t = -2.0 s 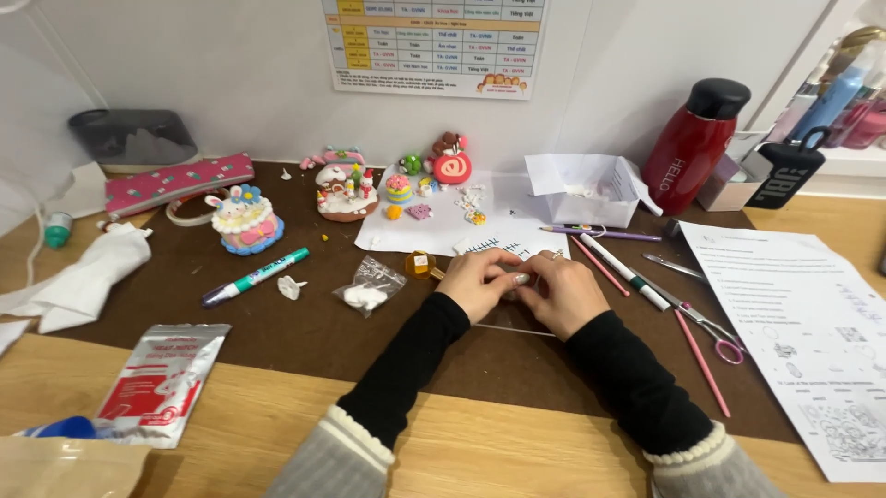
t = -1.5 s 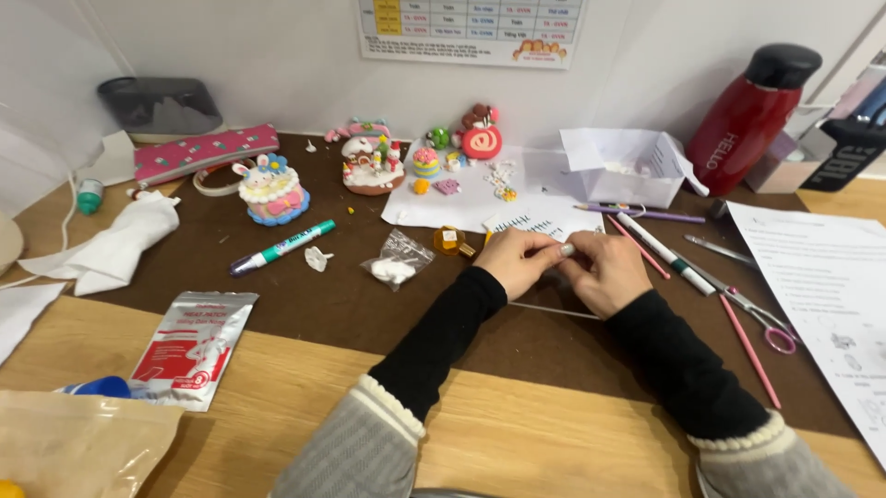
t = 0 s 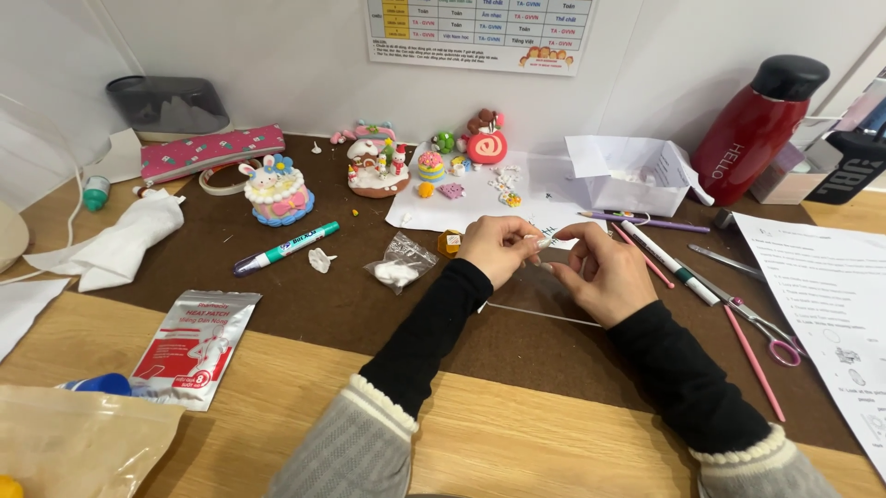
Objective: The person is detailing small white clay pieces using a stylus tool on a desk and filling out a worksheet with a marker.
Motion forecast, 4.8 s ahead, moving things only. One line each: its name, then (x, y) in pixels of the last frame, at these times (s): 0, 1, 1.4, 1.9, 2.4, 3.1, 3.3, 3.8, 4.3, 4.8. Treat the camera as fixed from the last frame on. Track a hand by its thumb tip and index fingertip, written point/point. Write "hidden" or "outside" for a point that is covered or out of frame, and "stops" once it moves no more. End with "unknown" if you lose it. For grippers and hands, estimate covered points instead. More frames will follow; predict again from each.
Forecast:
small white clay piece: (545, 241) (558, 261) (540, 265) (567, 249) (568, 244) (553, 230) (563, 237) (544, 234) (518, 220) (511, 209)
left hand: (539, 243)/(543, 246) (557, 259)/(538, 271) (553, 225)/(542, 269) (574, 247)/(574, 266) (555, 248)/(559, 249) (551, 229)/(557, 236) (554, 234)/(555, 240) (542, 233)/(544, 239) (520, 222)/(518, 231) (510, 213)/(514, 211)
right hand: (552, 272)/(561, 243) (547, 279)/(549, 256) (548, 268)/(550, 270) (560, 260)/(569, 280) (553, 270)/(572, 241) (582, 250)/(581, 234) (582, 251)/(582, 235) (670, 214)/(668, 207) (527, 303)/(524, 275) (524, 317)/(512, 272)

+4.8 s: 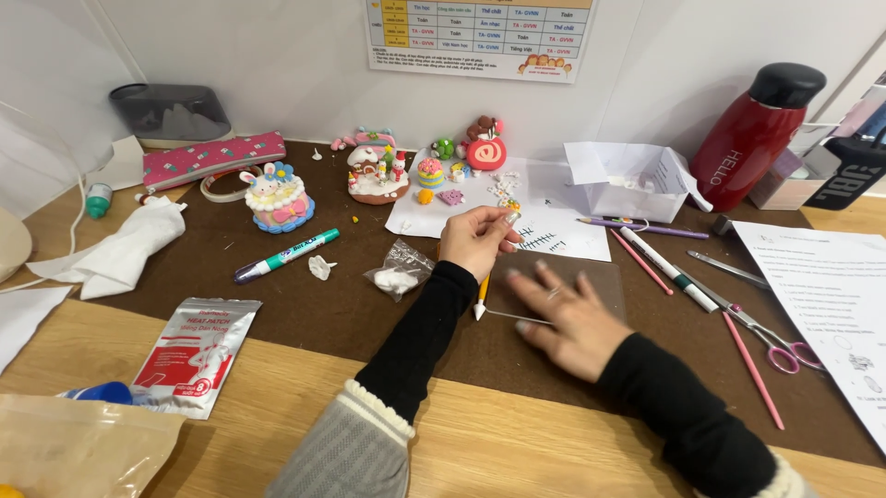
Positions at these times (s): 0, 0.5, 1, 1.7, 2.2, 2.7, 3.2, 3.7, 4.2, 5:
small white clay piece: (511, 216) (509, 213) (526, 220) (553, 242) (547, 259) (555, 272) stops
pink stylus tool: (641, 261) (641, 261) (641, 261) (641, 261) (650, 261) (649, 263) (626, 258) (589, 263) (585, 271) (589, 274)
white marker with dark green band: (669, 270) (669, 270) (669, 270) (654, 263) (666, 255) (663, 249) (671, 254) (683, 262) stops
left hand: (510, 220)/(514, 217) (511, 212)/(512, 222) (528, 221)/(530, 238) (552, 237)/(549, 265) (554, 262)/(561, 252) (563, 279)/(570, 270) (563, 284)/(572, 275) (564, 286)/(568, 273) stops
right hand: (524, 324)/(512, 279) (527, 328)/(498, 298) (568, 282)/(549, 257) (649, 263)/(664, 268) (676, 271)/(677, 250) (674, 271)/(669, 259) (635, 256)/(638, 259) (593, 245)/(593, 255) (578, 257)/(580, 269) (569, 258)/(570, 268)

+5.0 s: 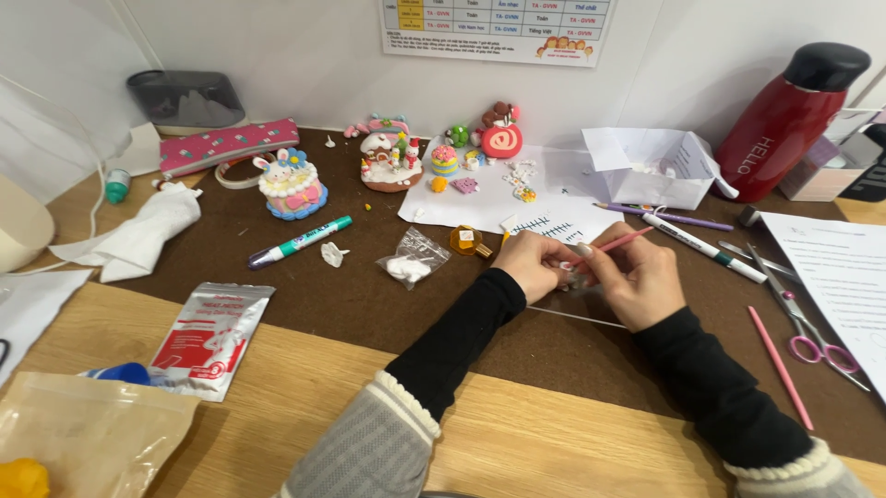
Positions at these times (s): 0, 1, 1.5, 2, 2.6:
pink stylus tool: (615, 245) (649, 195) (638, 234) (618, 241) (635, 234)
right hand: (583, 246)/(584, 255) (647, 223)/(632, 197) (603, 231)/(592, 243) (584, 241)/(574, 253) (604, 230)/(590, 243)

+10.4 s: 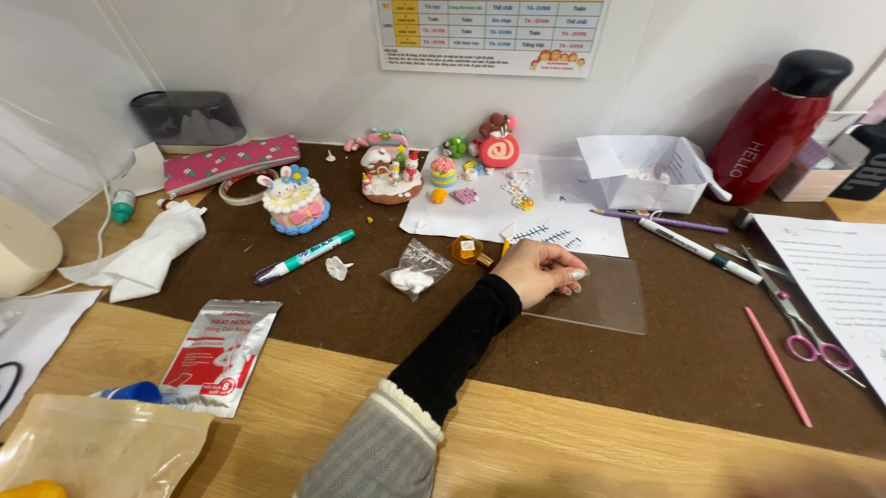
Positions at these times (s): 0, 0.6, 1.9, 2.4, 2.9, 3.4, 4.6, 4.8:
pink stylus tool: hidden outside (618, 236) (607, 238) (601, 238) stops
left hand: (579, 275)/(585, 271) (577, 271)/(582, 273) (584, 286)/(582, 273) (582, 291)/(581, 273) stops

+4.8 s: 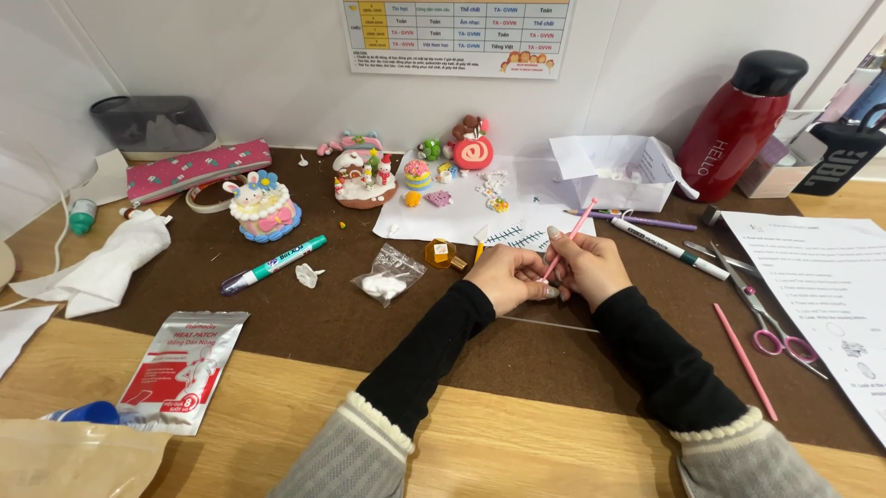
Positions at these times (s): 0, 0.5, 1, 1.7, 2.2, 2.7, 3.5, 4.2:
pink stylus tool: (570, 238) (572, 237) (571, 238) (570, 237) (573, 236) (569, 234) (577, 234) (593, 232)
right hand: (549, 233)/(545, 257) (548, 234)/(543, 257) (547, 233)/(544, 257) (548, 233)/(543, 257) (551, 232)/(544, 256) (543, 237)/(540, 264) (557, 228)/(548, 251) (577, 220)/(567, 240)

